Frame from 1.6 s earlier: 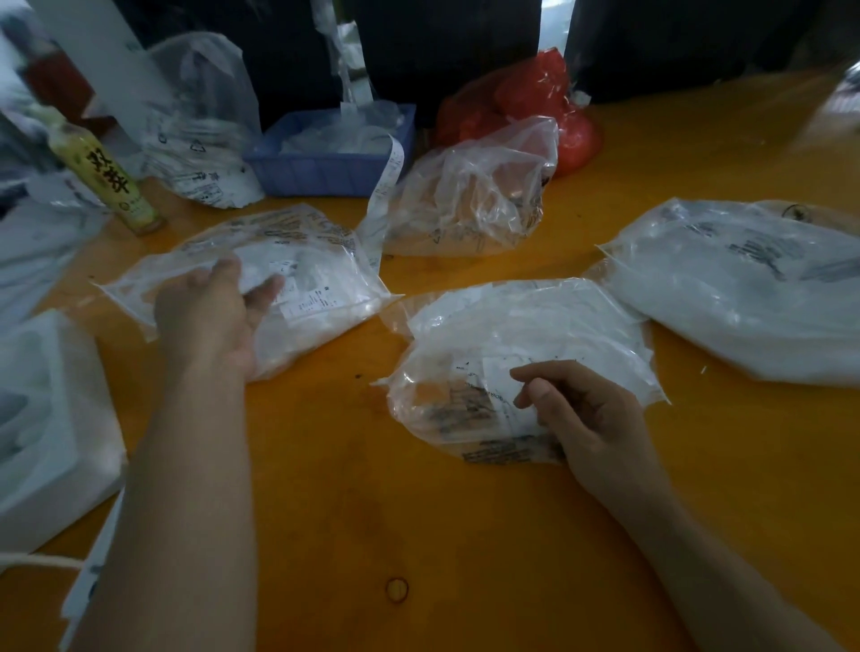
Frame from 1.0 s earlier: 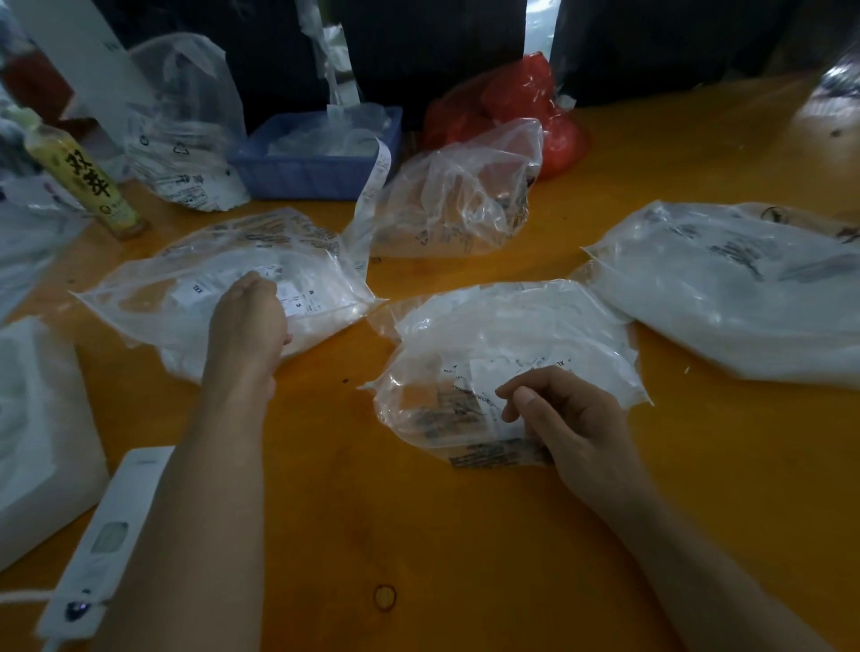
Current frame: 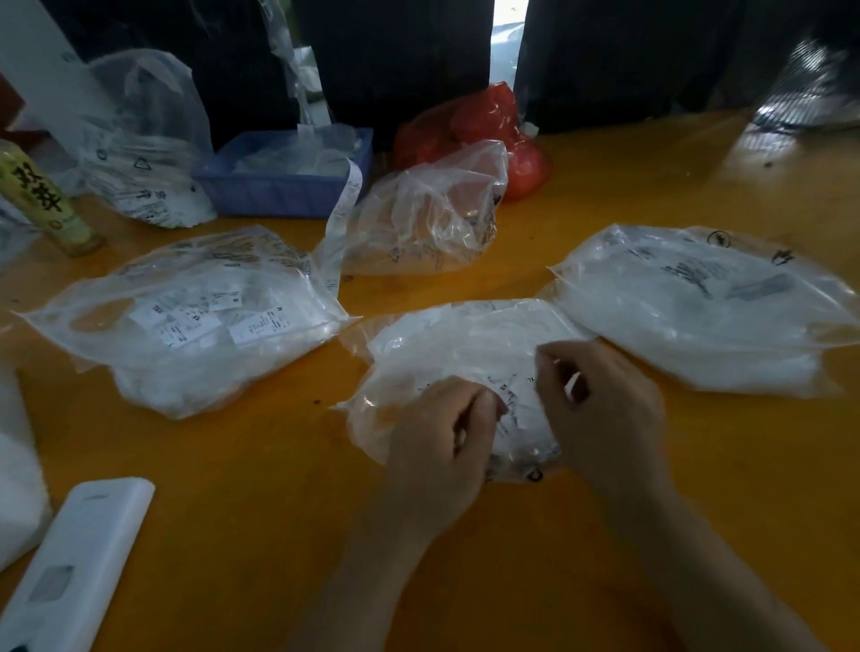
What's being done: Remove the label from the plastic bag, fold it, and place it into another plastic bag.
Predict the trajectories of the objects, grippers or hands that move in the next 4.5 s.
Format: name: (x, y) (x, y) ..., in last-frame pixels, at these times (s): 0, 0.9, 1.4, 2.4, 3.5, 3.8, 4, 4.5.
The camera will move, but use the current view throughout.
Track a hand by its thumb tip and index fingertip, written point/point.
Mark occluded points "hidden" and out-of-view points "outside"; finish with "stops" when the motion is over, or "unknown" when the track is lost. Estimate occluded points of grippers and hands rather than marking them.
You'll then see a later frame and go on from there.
small white printed label: hidden hidden hidden hidden (499, 402) (504, 409) (504, 397) (517, 368)
small clear plastic sleeve: hidden (511, 385) hidden hidden (455, 400) (463, 399) (464, 396) (470, 396)
left hand: (483, 385)/(498, 408) (454, 390)/(485, 418) (452, 390)/(485, 417) (459, 388)/(469, 393) (449, 387)/(443, 374) (444, 383)/(460, 379) (447, 382)/(461, 374) (456, 389)/(466, 368)
right hand: (541, 363)/(540, 349) (710, 274)/(715, 293) (764, 275)/(756, 268) (492, 387)/(498, 389) (507, 393)/(506, 367) (490, 406)/(487, 378) (494, 395)/(488, 377) (545, 366)/(522, 351)

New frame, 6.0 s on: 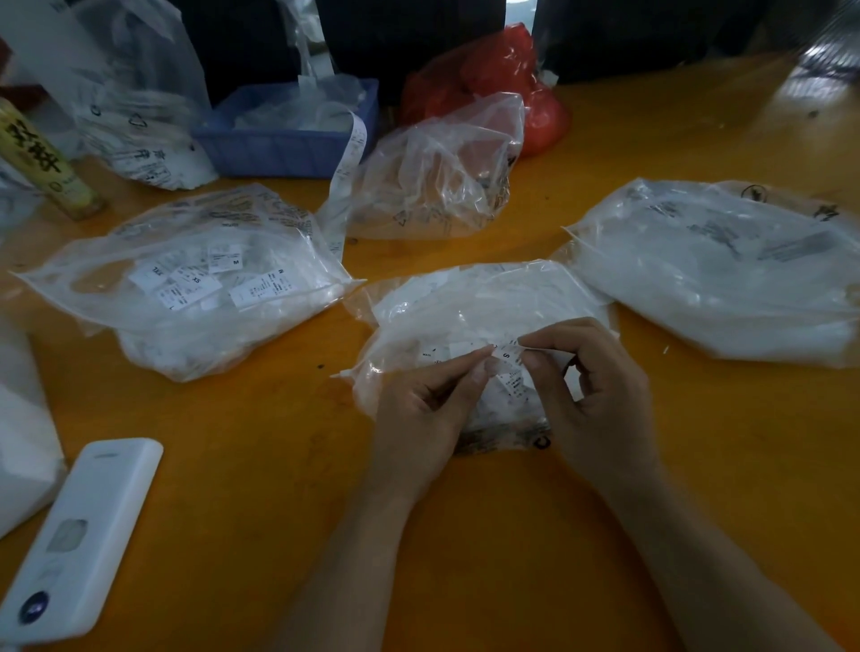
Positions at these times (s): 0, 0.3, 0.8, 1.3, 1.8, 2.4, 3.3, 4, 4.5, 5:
small white printed label: (535, 351) (526, 348) (532, 351) (532, 353) (524, 361) (504, 363) (485, 357) (466, 362) (203, 268) hidden
small clear plastic sleeve: (484, 368) (483, 368) (485, 370) (491, 375) (492, 374) (495, 369) (480, 364) (463, 365) (201, 270) hidden
left hand: (482, 365)/(489, 351) (474, 349)/(485, 346) (478, 357)/(489, 337) (487, 367)/(496, 351) (483, 363)/(492, 348) (496, 374)/(492, 342) (478, 360)/(465, 333) (474, 367)/(466, 338) (190, 271)/(178, 243) (201, 262)/(196, 255)
right hand: (530, 347)/(529, 337) (545, 343)/(537, 331) (532, 347)/(536, 325) (533, 355)/(523, 344) (523, 362)/(506, 344) (515, 358)/(539, 324) (502, 372)/(496, 359) (538, 348)/(543, 339) (544, 346)/(546, 338) (509, 379)/(516, 353)

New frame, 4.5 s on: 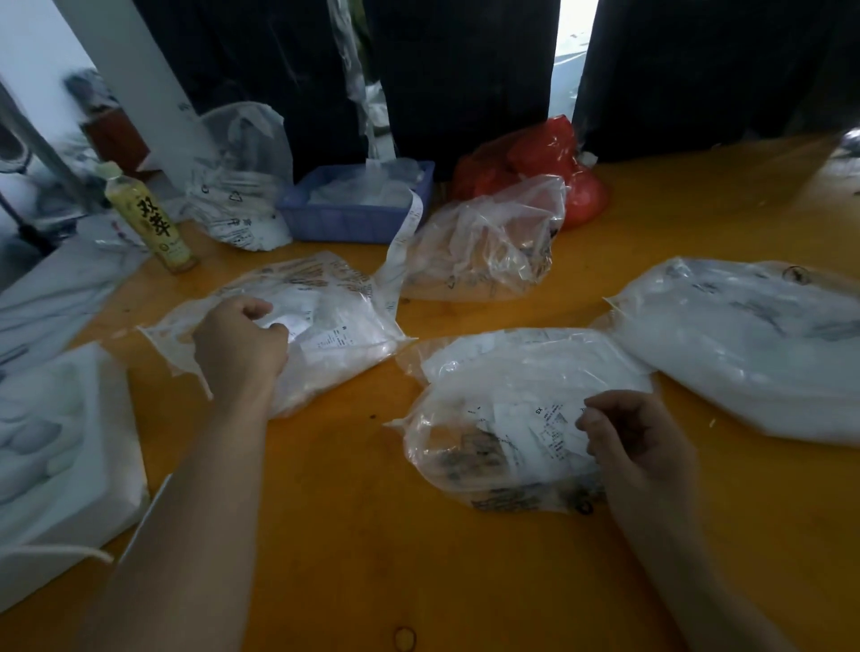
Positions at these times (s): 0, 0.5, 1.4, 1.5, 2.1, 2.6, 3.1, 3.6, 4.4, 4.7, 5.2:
small white printed label: hidden hidden hidden hidden hidden hidden hidden hidden (544, 409) (549, 418) (572, 402)
small clear plastic sleeve: hidden hidden hidden hidden hidden (528, 423) (523, 434) (543, 440) (496, 440) (505, 436) (506, 439)
left hand: (271, 326)/(264, 303) (282, 319)/(277, 312) (521, 424)/(533, 417) (522, 425)/(534, 421) (514, 419)/(529, 428) (530, 429)/(526, 408) (510, 429)/(509, 408) (536, 440)/(537, 431) (485, 417)/(489, 404) (496, 415)/(500, 406) (503, 416)/(502, 405)
right hand: (587, 413)/(588, 406) (551, 442)/(559, 417) (609, 387)/(605, 380) (721, 328)/(719, 320) (770, 305)/(783, 328) (532, 421)/(542, 410) (539, 436)/(535, 421) (561, 416)/(553, 428) (531, 415)/(538, 371) (531, 422)/(533, 399) (568, 412)/(574, 386)

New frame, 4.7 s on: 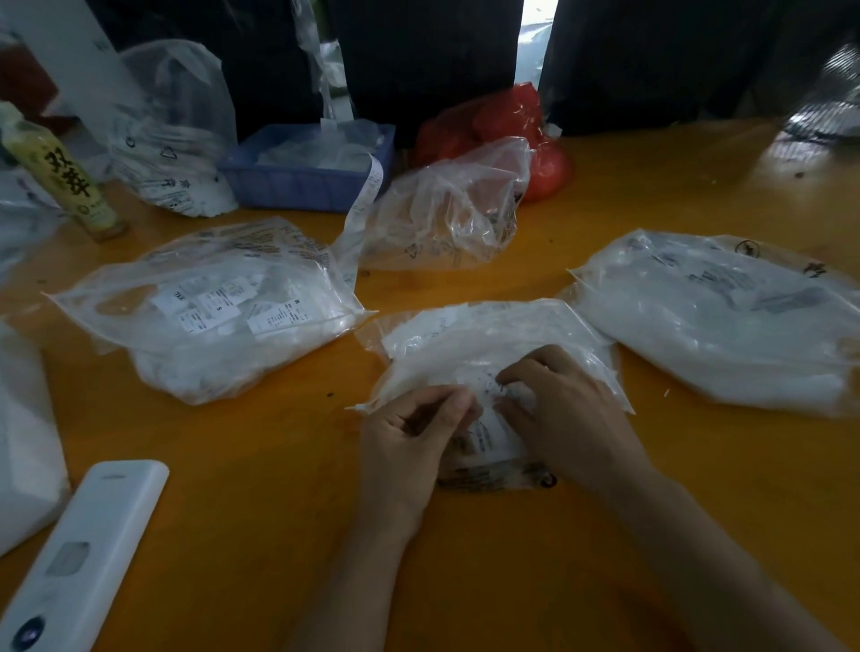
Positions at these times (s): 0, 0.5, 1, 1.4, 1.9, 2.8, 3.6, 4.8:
small white printed label: (513, 391) (537, 373) (541, 383) (538, 382) (524, 394) stops
small clear plastic sleeve: (469, 410) (470, 413) (479, 410) (482, 409) (488, 409) stops
left hand: (460, 389)/(464, 380) (467, 389)/(466, 378) (468, 396)/(471, 382) (477, 397)/(475, 381) (479, 404)/(484, 389) (487, 406)/(486, 385) (486, 405)/(483, 382) (479, 400)/(482, 384)
right hand: (495, 395)/(497, 372) (533, 383)/(539, 357) (534, 390)/(540, 380) (529, 389)/(532, 380) (517, 398)/(517, 387) (524, 392)/(524, 379) stops

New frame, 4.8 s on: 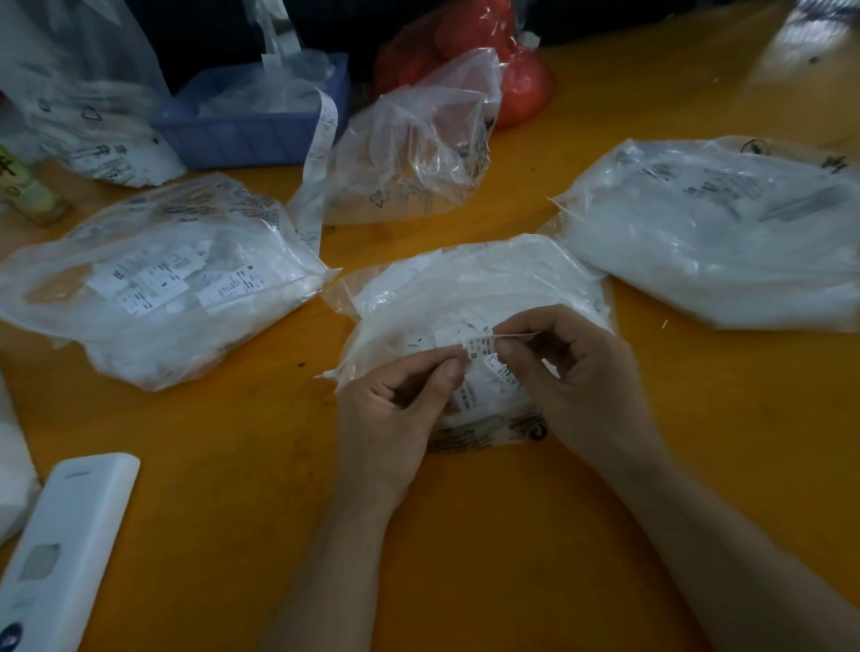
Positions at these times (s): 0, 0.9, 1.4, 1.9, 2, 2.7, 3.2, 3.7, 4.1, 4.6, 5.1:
small white printed label: (497, 340) (471, 363) (476, 361) (169, 289) (168, 277) hidden hidden hidden hidden hidden hidden
small clear plastic sleeve: (469, 362) (467, 368) (472, 364) (169, 289) (168, 277) hidden hidden hidden hidden hidden hidden
left hand: (452, 355)/(455, 337) (454, 347)/(457, 336) (455, 356)/(450, 332) (178, 282)/(159, 263) (159, 280)/(152, 264) (295, 267)/(319, 269) (458, 315)/(469, 331) (459, 357)/(476, 344) stops
right hand: (501, 341)/(500, 328) (487, 356)/(484, 343) (502, 338)/(502, 331) (513, 333)/(491, 327) (515, 331)/(492, 327) (488, 360)/(494, 331) (482, 358)/(474, 343) (700, 232)/(726, 237) (723, 201)/(732, 218) (748, 212)/(782, 255) (788, 177)/(802, 234)

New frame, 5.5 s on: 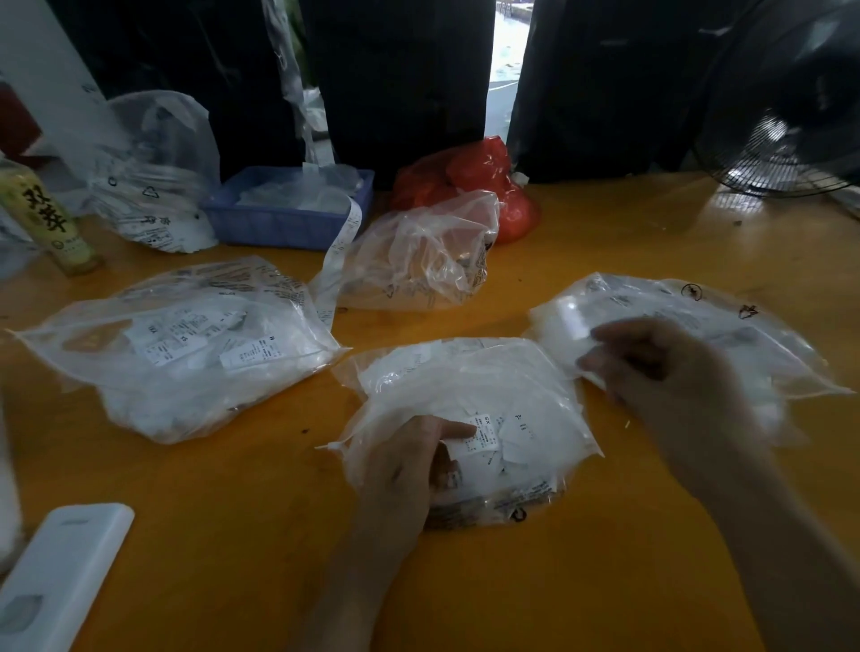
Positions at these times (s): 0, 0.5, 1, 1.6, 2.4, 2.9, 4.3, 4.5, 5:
small white printed label: (478, 433) (478, 433) (495, 430) (497, 431) (499, 426) (493, 427) (483, 432) (481, 435) (476, 446)
small clear plastic sleeve: (575, 327) (456, 434) (448, 444) (456, 454) (468, 448) (473, 441) (474, 441) (475, 441) (472, 448)
left hand: (423, 412)/(470, 424) (442, 418)/(459, 422) (450, 427)/(444, 423) (452, 438)/(452, 430) (467, 443)/(471, 428) (469, 442)/(473, 424) (467, 443)/(466, 437) (466, 441)/(469, 433) (458, 434)/(463, 419)
right hand: (590, 361)/(594, 338) (475, 423)/(477, 401) (501, 429)/(511, 439) (501, 429)/(507, 397) (516, 425)/(518, 412) (506, 428)/(504, 417) (504, 429)/(500, 416) (501, 431)/(501, 418) (495, 432)/(502, 409)

